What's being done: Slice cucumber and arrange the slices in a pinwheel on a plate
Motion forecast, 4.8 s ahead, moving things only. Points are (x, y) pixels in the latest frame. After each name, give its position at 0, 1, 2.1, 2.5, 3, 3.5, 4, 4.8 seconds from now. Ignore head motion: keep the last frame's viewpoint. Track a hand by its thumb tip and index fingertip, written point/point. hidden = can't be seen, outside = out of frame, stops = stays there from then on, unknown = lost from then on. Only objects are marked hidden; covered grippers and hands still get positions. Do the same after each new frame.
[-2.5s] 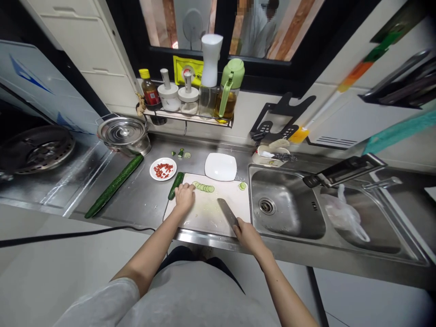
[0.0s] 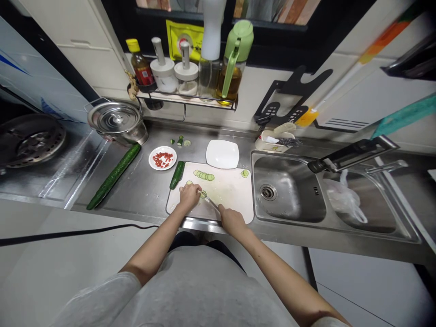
kitchen knife: (213, 204) (215, 206) (227, 204) (226, 203) (233, 198) (236, 200) (235, 199) (215, 203)
thin cucumber slice: (203, 194) (203, 194) (191, 183) stops
thin cucumber slice: (211, 177) (211, 177) (211, 177) (211, 177) (211, 177) (213, 177) (213, 185) (206, 193)
left hand: (198, 193)/(201, 191) (199, 193)/(201, 191) (186, 182)/(189, 182) (187, 183)/(190, 184) (206, 179)/(207, 176) (212, 177)/(212, 175) (209, 182)/(211, 182) (200, 191)/(203, 190)
right hand: (226, 215)/(220, 211) (230, 221)/(223, 215) (236, 216)/(234, 213) (235, 215)/(234, 213) (241, 211)/(241, 207) (243, 213)/(243, 207) (242, 212)/(242, 209) (227, 215)/(223, 211)

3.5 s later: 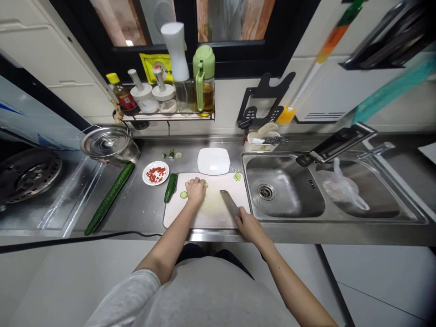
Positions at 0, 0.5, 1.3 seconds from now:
kitchen knife: (230, 204) (229, 204) (210, 211)
thin cucumber slice: (205, 184) (206, 192) (200, 202)
left hand: (205, 185)/(205, 183) (202, 191)/(204, 190) (195, 200)/(197, 199)
right hand: (238, 217)/(238, 211) (237, 216)/(237, 213) (223, 221)/(219, 218)

